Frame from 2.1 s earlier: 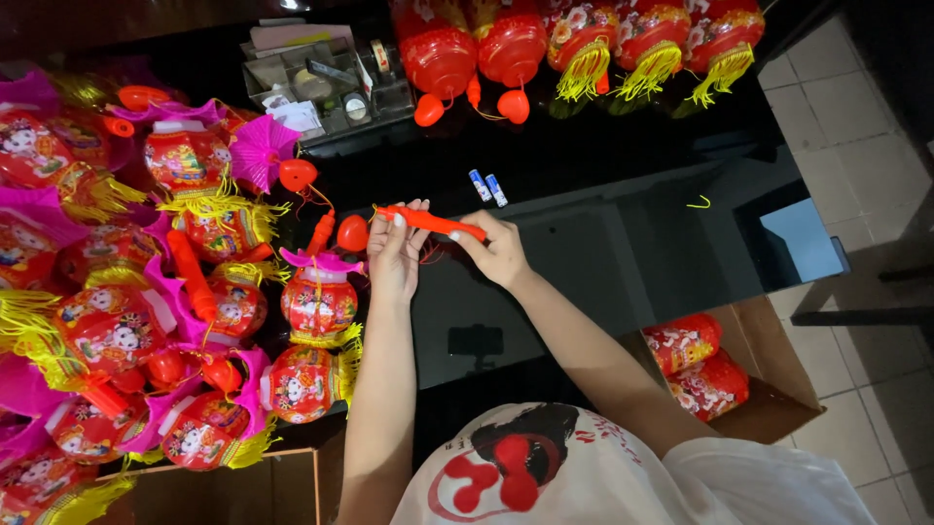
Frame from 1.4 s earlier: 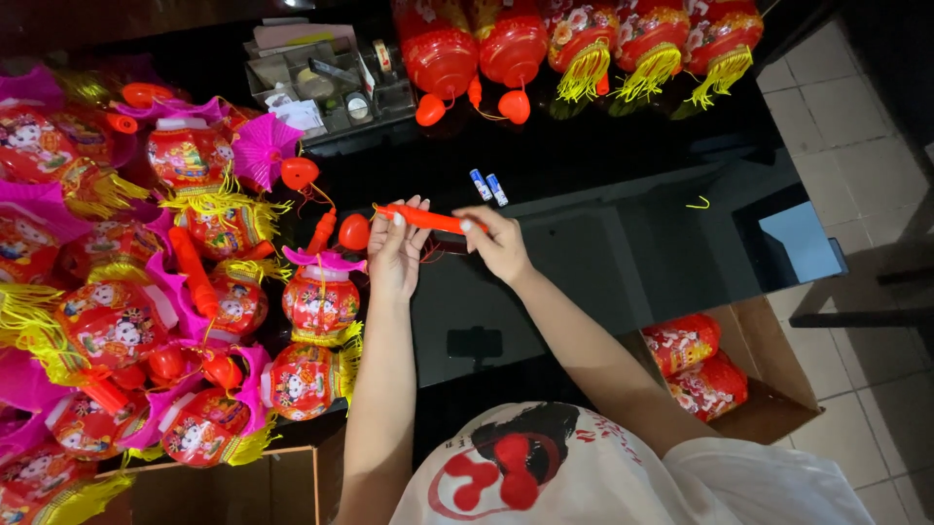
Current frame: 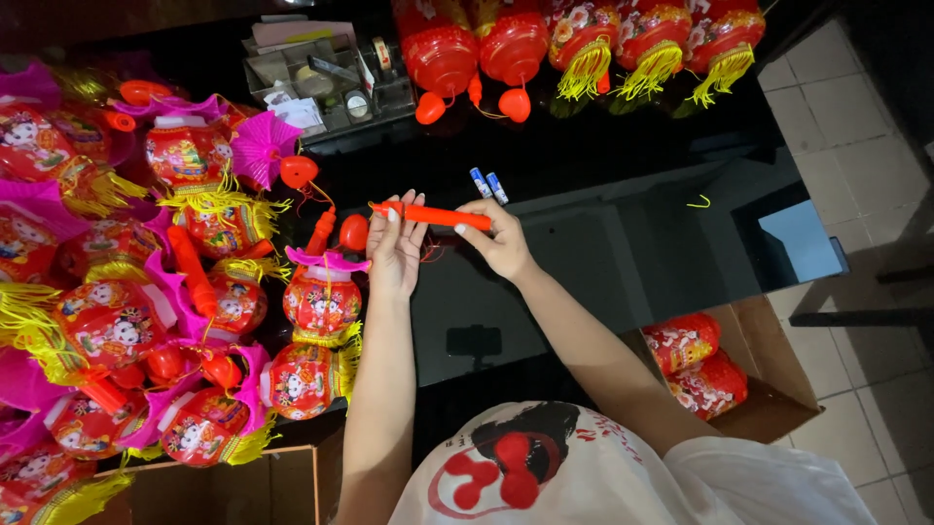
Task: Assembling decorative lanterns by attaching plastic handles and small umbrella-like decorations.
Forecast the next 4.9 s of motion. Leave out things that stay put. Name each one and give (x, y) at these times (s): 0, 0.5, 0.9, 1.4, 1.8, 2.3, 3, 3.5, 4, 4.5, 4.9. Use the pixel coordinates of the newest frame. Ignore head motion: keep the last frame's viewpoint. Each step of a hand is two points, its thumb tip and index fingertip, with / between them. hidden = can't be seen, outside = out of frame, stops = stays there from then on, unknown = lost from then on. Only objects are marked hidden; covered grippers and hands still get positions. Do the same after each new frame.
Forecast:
red plastic handle tube: (448, 217) (450, 206) (442, 218) (427, 221) (391, 275) (381, 303) (419, 232) (430, 230) (434, 235) (420, 232) (428, 231)
red handle cap: (387, 209) (391, 224) (393, 226) (388, 225) (383, 249) (375, 282) (395, 225) stops
blue and white battery: (480, 182) (480, 182) (480, 182) (480, 182) (480, 182) (480, 182) (477, 183) (478, 178) (459, 212) hidden hidden
blue and white battery: (496, 187) (496, 187) (496, 187) (496, 187) (496, 187) (496, 187) hidden hidden hidden (500, 180) (468, 183)
left hand: (395, 212)/(396, 198) (403, 217)/(404, 219) (425, 221)/(404, 221) (421, 220)/(399, 220) (382, 285)/(383, 255) (373, 330)/(377, 301) (420, 219)/(407, 225) (437, 229)/(411, 230) (444, 240)/(411, 235) (425, 230)/(399, 233) (436, 233)/(406, 232)
right hand: (459, 225)/(460, 208) (471, 216)/(465, 210) (458, 228)/(454, 220) (447, 242)/(449, 230) (456, 220)/(450, 221) (374, 252)/(347, 220) (478, 199)/(487, 185) (481, 186)/(484, 170) (464, 211)/(460, 197) (492, 189)/(499, 163) (472, 184)/(470, 146)

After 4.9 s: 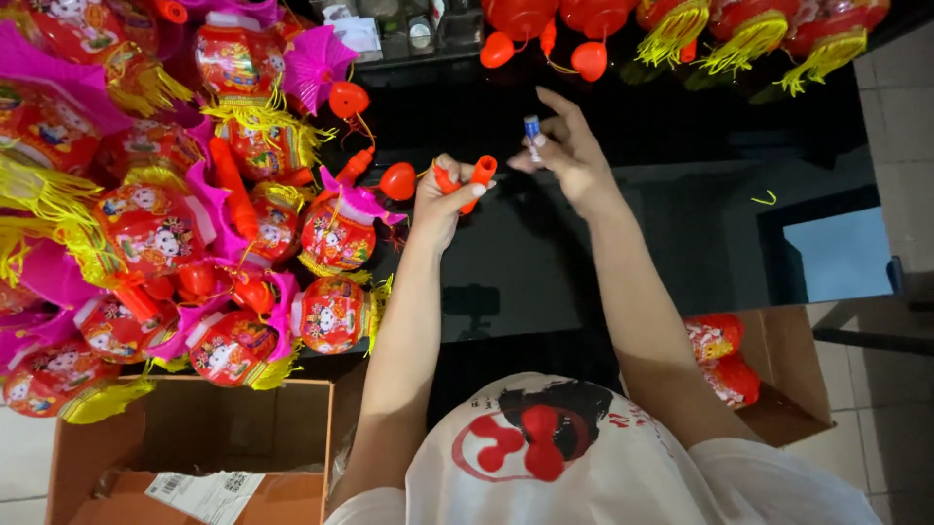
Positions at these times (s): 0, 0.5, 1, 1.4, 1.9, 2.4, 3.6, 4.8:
red plastic handle tube: (477, 184) (478, 188) (498, 175) (514, 152) (493, 173) (499, 169) (496, 173) (488, 167)
red handle cap: (444, 178) (444, 179) (464, 175) (482, 157) (450, 139) (461, 135) stops
blue and white battery: (533, 137) (493, 149) (509, 147) (525, 109) hidden hidden hidden hidden
left hand: (485, 187)/(454, 181) (489, 185)/(456, 182) (496, 174)/(475, 178) (488, 155)/(493, 155) (459, 138)/(455, 130) (472, 142)/(469, 129) (464, 143)/(467, 129) (464, 146)/(468, 125)
right hand: (537, 138)/(540, 96) (493, 173)/(500, 129) (491, 195)/(495, 160) (513, 174)/(516, 143) (499, 188)/(499, 162) (501, 185)/(506, 164) (499, 189)/(503, 169) (510, 184)/(498, 177)

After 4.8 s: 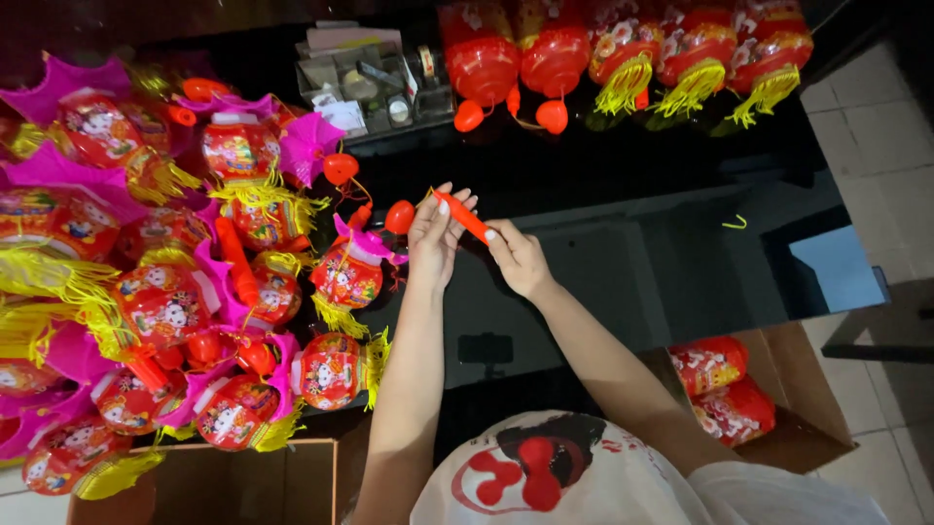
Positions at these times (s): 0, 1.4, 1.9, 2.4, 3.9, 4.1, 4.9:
red plastic handle tube: (470, 222) (480, 227) (487, 228) (490, 231) (538, 236) (562, 254) (554, 192)
red handle cap: (441, 197) (450, 199) (456, 202) (458, 205) (498, 218) (516, 252) (553, 151)
red lantern with magenta roof: (347, 273) (353, 251) (355, 245) (356, 244) (410, 245) (483, 307) (477, 250)
left hand: (446, 205)/(449, 186) (457, 209)/(456, 187) (467, 214)/(461, 190) (472, 218)/(465, 192) (472, 277)/(431, 216) (484, 317)/(419, 207) (479, 259)/(445, 208)
right hand: (492, 235)/(481, 229) (486, 235)/(485, 222) (478, 243)/(488, 219) (479, 238)/(486, 223) (523, 248)/(535, 241) (548, 260)/(541, 240) (548, 192)/(556, 178)

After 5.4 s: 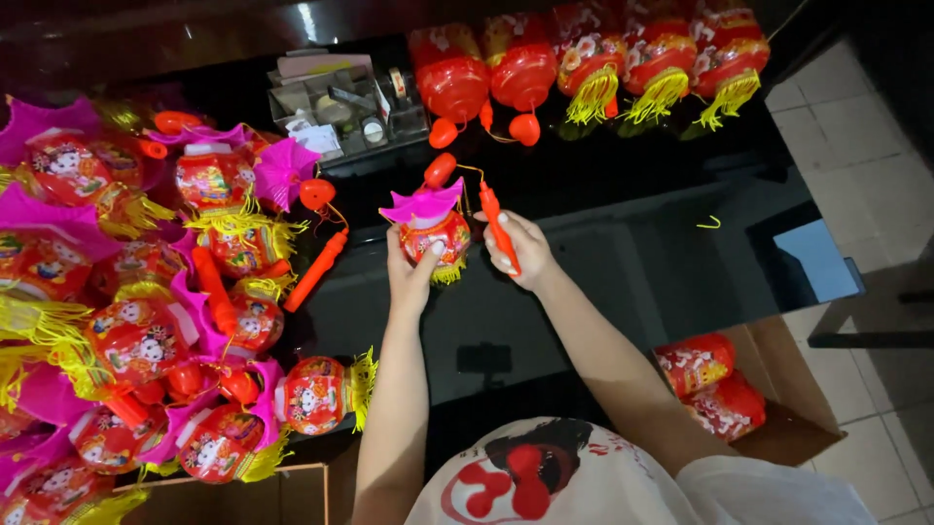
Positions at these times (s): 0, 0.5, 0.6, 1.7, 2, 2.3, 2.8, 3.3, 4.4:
red lantern with magenta roof: (433, 233) (431, 238) (431, 239) (428, 240) (428, 241) (428, 243) (431, 239) (418, 235) (448, 253)
left hand: (444, 244)/(417, 219) (439, 247)/(416, 221) (438, 248)/(416, 221) (434, 252)/(413, 223) (435, 251)/(416, 222) (435, 252)/(417, 225) (451, 263)/(406, 220) (457, 261)/(384, 213) (445, 262)/(436, 233)
right hand: (500, 214)/(481, 215) (501, 219)/(480, 226) (503, 218)/(482, 229) (489, 228)/(470, 231) (492, 229)/(473, 235) (493, 228)/(474, 238) (496, 229)/(476, 231) (478, 258)/(482, 254) (504, 233)/(486, 235)

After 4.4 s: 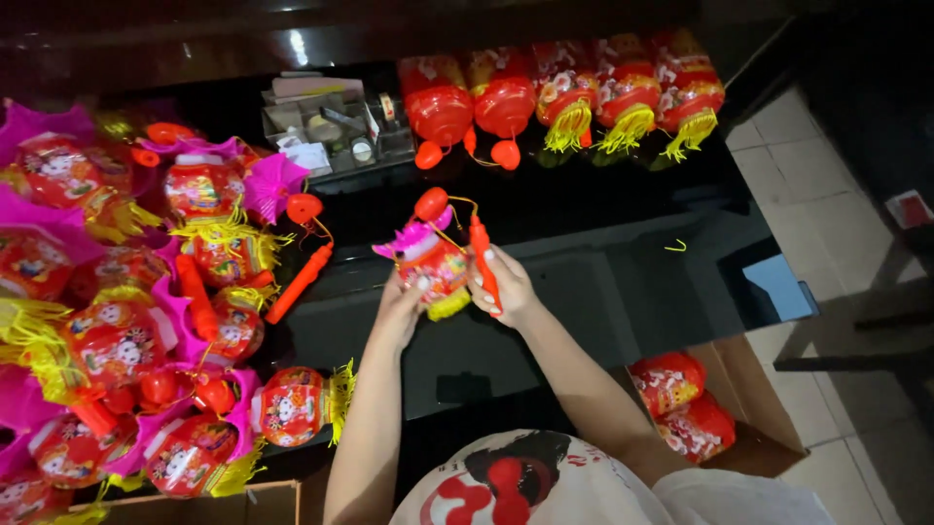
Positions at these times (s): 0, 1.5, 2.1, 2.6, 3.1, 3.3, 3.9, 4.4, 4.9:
red handle cap: (476, 227) (494, 235) (465, 241) (464, 242) (442, 247) (443, 250) (449, 250) stops
red lantern with magenta roof: (432, 265) (432, 284) (403, 282) (389, 266) stops
left hand: (429, 276)/(421, 249) (428, 287)/(418, 270) (408, 289)/(344, 278) (476, 274)/(466, 272) (453, 257)/(459, 240) (455, 257)/(462, 240) (456, 259)/(468, 244) stops
right hand: (487, 249)/(469, 252) (493, 260)/(474, 244) (472, 267)/(464, 254) (481, 268)/(471, 269) (477, 273)/(471, 287) (471, 274)/(467, 282) (470, 271)/(467, 281) (473, 270)/(471, 286) (471, 272)/(464, 282)

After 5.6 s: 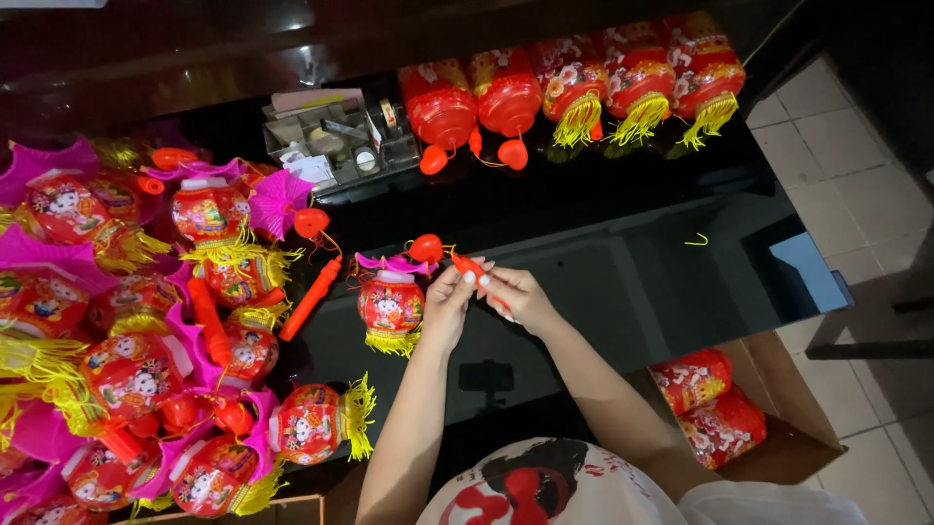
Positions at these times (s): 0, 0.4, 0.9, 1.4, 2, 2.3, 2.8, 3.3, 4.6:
red plastic handle tube: (489, 289) (480, 284) (468, 274) (471, 272) (477, 273) (474, 272) (473, 273) (474, 276) (475, 281)
red handle cap: (461, 262) (442, 259) (430, 254) stops
left hand: (476, 272)/(481, 255) (451, 267)/(460, 251) (437, 261)/(447, 246) (433, 260)/(443, 244) (438, 258)/(448, 245) (430, 258)/(441, 246) stops
right hand: (483, 279)/(479, 295) (482, 278)/(485, 300) (488, 279)/(477, 270) (492, 277)/(491, 294) (489, 281)/(492, 285) (485, 288)/(489, 267) (485, 291)/(494, 262) (480, 288)/(483, 273) (481, 291)/(479, 283)

